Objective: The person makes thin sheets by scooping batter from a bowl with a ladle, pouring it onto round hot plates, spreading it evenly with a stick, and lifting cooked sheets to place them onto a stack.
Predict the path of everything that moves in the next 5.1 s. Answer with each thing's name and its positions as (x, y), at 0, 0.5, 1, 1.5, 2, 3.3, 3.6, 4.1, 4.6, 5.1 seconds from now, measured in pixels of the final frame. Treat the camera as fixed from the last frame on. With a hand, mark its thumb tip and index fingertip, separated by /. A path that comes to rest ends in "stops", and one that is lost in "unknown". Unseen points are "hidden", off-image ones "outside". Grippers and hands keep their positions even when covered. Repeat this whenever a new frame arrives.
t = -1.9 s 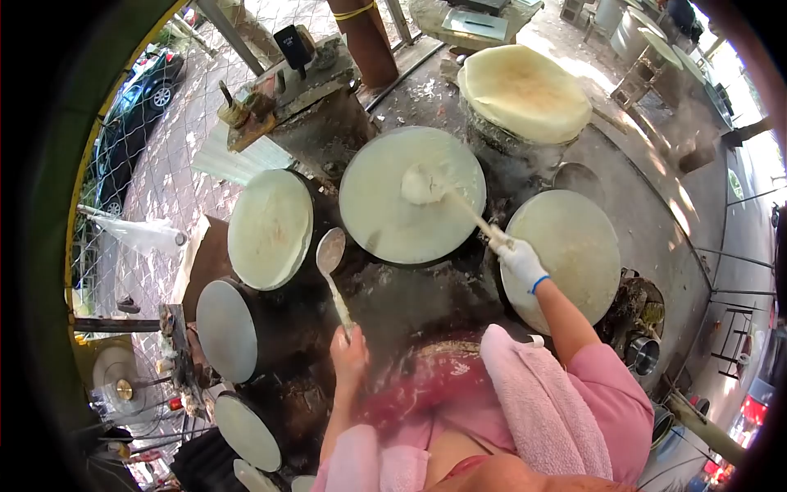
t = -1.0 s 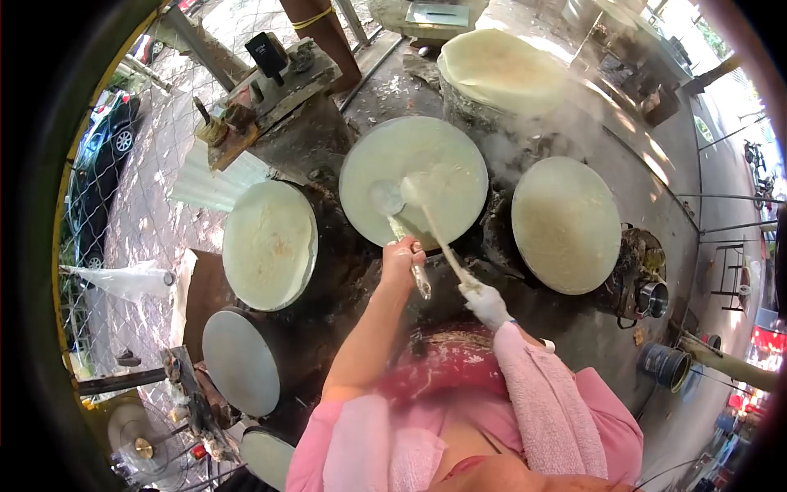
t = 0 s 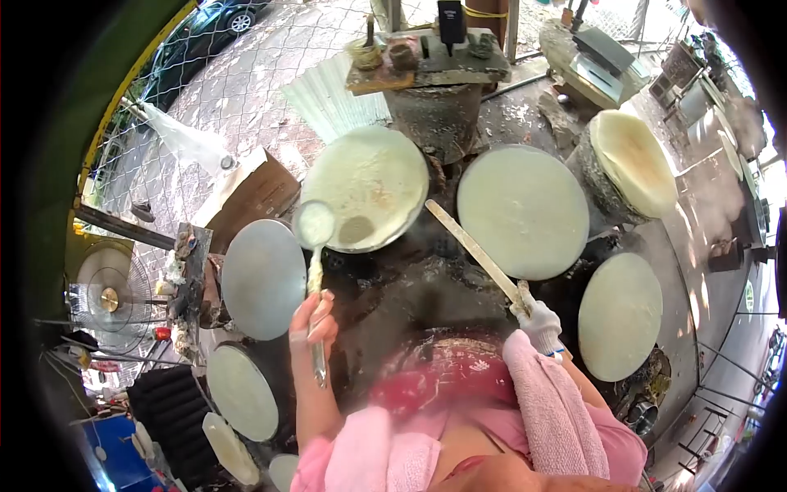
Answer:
metal ladle: (316, 273) (237, 291) (249, 324) (254, 326) (307, 324) outside outside outside outside outside
flat wooden spreading stick: (480, 256) (422, 187) (339, 118) (378, 73) (642, 51) (374, 474) outside outside outside outside
thin round cooked sheet: (365, 187) (365, 187) (356, 188) (354, 170) (677, 161) hidden hidden hidden hidden hidden
left hand: (308, 296)/(325, 295) (232, 309)/(243, 305) (250, 348)/(256, 338) (252, 346)/(262, 341) (303, 343)/(316, 341) outside outside outside outside outside
right hand: (515, 311)/(523, 285) (443, 223)/(454, 206) (382, 144)/(378, 121) (389, 134)/(398, 121) (690, 109)/(687, 100) (430, 470)/(408, 462) outside outside outside outside/(419, 487)

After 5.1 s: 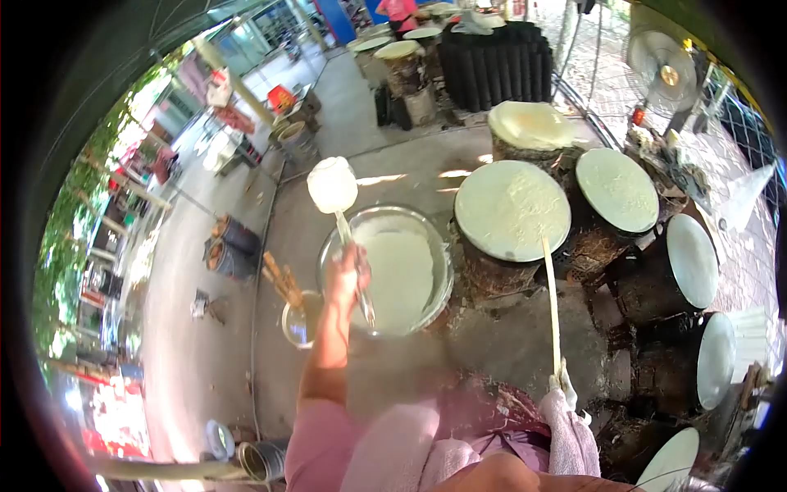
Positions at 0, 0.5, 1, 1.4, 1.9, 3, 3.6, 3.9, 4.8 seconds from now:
metal ladle: (346, 236) (598, 285) (726, 257) (705, 251) (692, 217) (683, 217) (672, 226) (676, 216) (687, 213)
flat wooden spreading stick: (552, 307) (645, 334) (725, 305) (714, 286) (709, 260) (711, 262) (720, 262) (707, 258) (688, 243)
left hand: (352, 241)/(362, 253) (586, 282)/(590, 300) (726, 260)/(722, 269) (702, 258)/(700, 254) (687, 227)/(682, 227) (684, 232)/(682, 235) (674, 240)/(672, 244) (676, 227)/(671, 227) (684, 223)/(679, 224)
right hand: (551, 379)/(563, 363) (626, 384)/(635, 380) (710, 334)/(713, 337) (702, 301)/(700, 305) (703, 279)/(698, 281) (717, 287)/(711, 288) (728, 281)/(723, 284) (723, 288)/(718, 287) (687, 250)/(680, 250)

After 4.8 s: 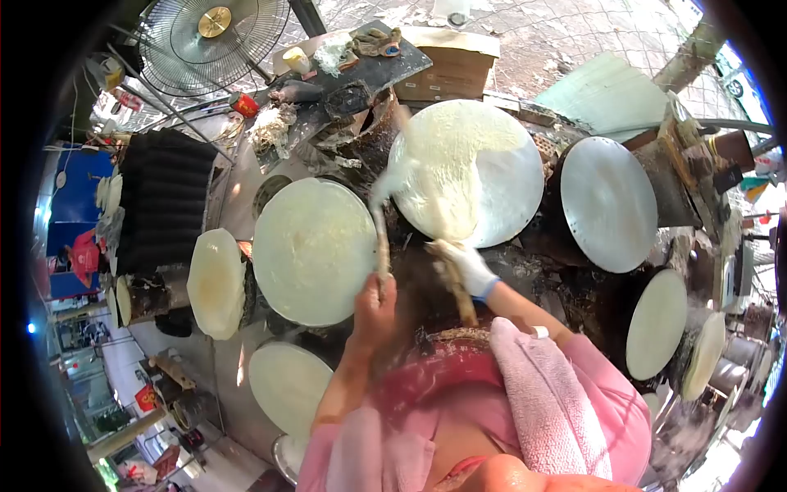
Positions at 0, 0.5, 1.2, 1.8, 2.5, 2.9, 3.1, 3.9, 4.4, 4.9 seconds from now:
metal ladle: (381, 240) (329, 288) (412, 293) (418, 286) (478, 165) (461, 194) (457, 206) (655, 208) (637, 168) (580, 174)
flat wooden spreading stick: (433, 221) (470, 223) (514, 178) (511, 124) (538, 208) (504, 203) (503, 214) (668, 234) (656, 222) (655, 231)
left hand: (392, 279)/(389, 281) (349, 315)/(351, 320) (436, 319)/(435, 324) (441, 318)/(438, 321) (484, 177)/(481, 187) (470, 203)/(471, 212) (463, 211)/(468, 222) (657, 211)/(651, 222) (640, 194)/(635, 195) (584, 203)/(580, 202)
right hand: (440, 241)/(433, 248) (466, 250)/(462, 261) (546, 226)/(548, 235) (527, 163)/(533, 155) (552, 247)/(544, 239) (514, 261)/(510, 253) (501, 267)/(501, 257) (649, 284)/(659, 278) (648, 259)/(645, 256) (651, 260)/(652, 256)

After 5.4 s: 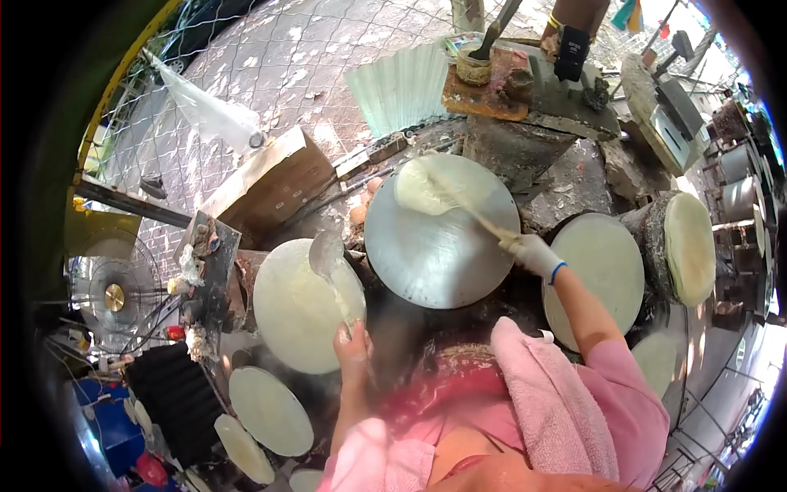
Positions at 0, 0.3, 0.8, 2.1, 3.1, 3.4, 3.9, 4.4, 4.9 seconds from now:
metal ladle: (342, 305) (353, 316) (347, 316) (322, 339) (375, 369) (384, 360) (387, 359) (411, 343) (430, 241)
flat wooden spreading stick: (473, 214) (464, 190) (448, 223) (393, 279) (487, 239) (488, 245) (465, 213) (508, 262) (515, 287)
left hand: (360, 322)/(360, 326) (372, 332)/(372, 339) (363, 332)/(363, 337) (333, 368)/(334, 368) (396, 391)/(394, 386) (404, 384)/(403, 380) (408, 385)/(403, 380) (430, 366)/(430, 366) (438, 250)/(432, 256)
right hand: (502, 245)/(501, 237) (508, 221)/(506, 212) (497, 234)/(491, 232) (394, 304)/(399, 307) (513, 284)/(519, 286) (518, 295)/(530, 275) (504, 266)/(506, 239) (533, 303)/(527, 291) (525, 328)/(528, 310)

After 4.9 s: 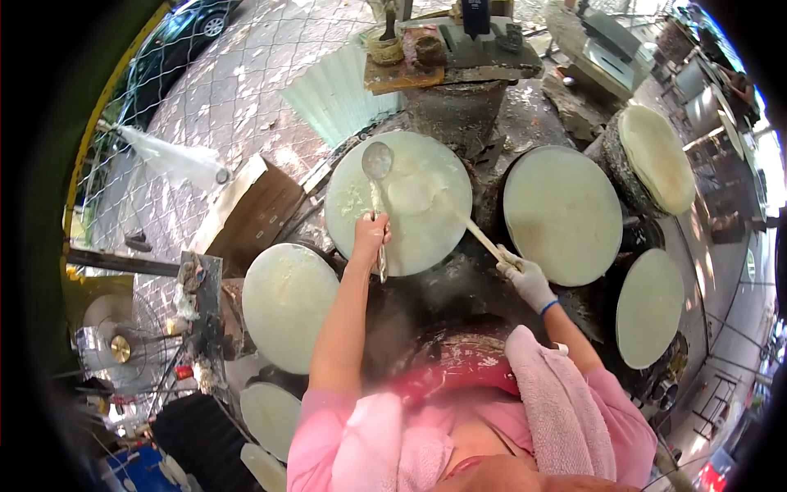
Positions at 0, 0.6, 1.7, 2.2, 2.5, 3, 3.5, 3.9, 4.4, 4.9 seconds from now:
metal ladle: (378, 207) (370, 252) (369, 468) outside outside outside outside outside outside outside
flat wooden spreading stick: (475, 230) (403, 266) (403, 272) (347, 472) outside outside outside outside outside (256, 471)
thin round cooked sheet: outside outside outside outside outside (372, 490) outside outside outside (275, 475)
left hand: (387, 213)/(384, 220) (370, 247)/(371, 249) (379, 476)/(390, 470) outside outside outside outside outside outside outside
right hand: (496, 267)/(496, 251) (418, 300)/(416, 295) (448, 285)/(443, 272) (375, 462)/(359, 449) (349, 485)/(334, 474) outside outside outside outside (272, 475)/(270, 470)

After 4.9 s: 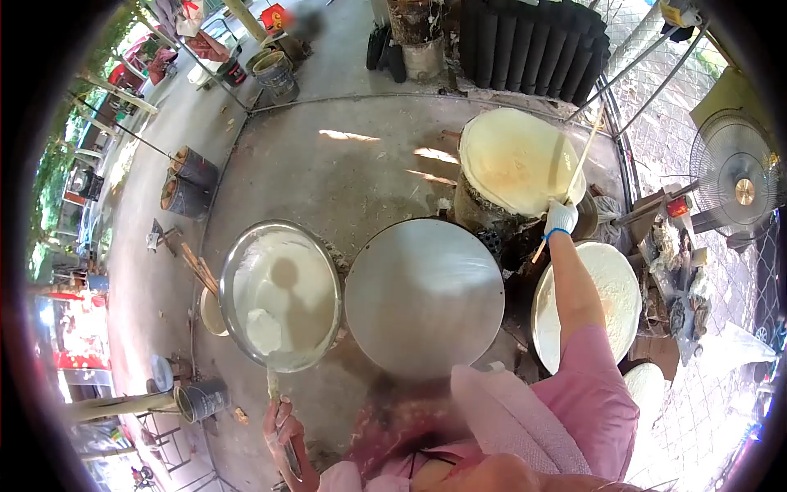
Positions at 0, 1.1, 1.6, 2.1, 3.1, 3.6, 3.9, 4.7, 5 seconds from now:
metal ladle: (273, 385) (302, 335) (251, 399) (192, 346) (426, 312) (355, 296) (316, 303) (314, 351) (313, 360)
flat wooden spreading stick: (573, 182) (349, 372) (317, 412) (375, 381) (492, 335) (444, 308) (451, 303) (444, 302) (447, 273)
left hand: (264, 401)/(276, 400) (296, 351)/(298, 362) (249, 399)/(255, 407) (196, 348)/(201, 355) (434, 336)/(426, 332) (347, 329)/(346, 326) (314, 331)/(313, 332) (325, 375)/(326, 378) (327, 383)/(328, 385)
right hand: (551, 197)/(554, 196) (351, 434)/(367, 422) (349, 463)/(356, 449) (368, 447)/(385, 437) (471, 393)/(487, 382) (429, 364)/(437, 360) (442, 362)/(445, 359) (469, 337)/(465, 330) (493, 325)/(485, 316)

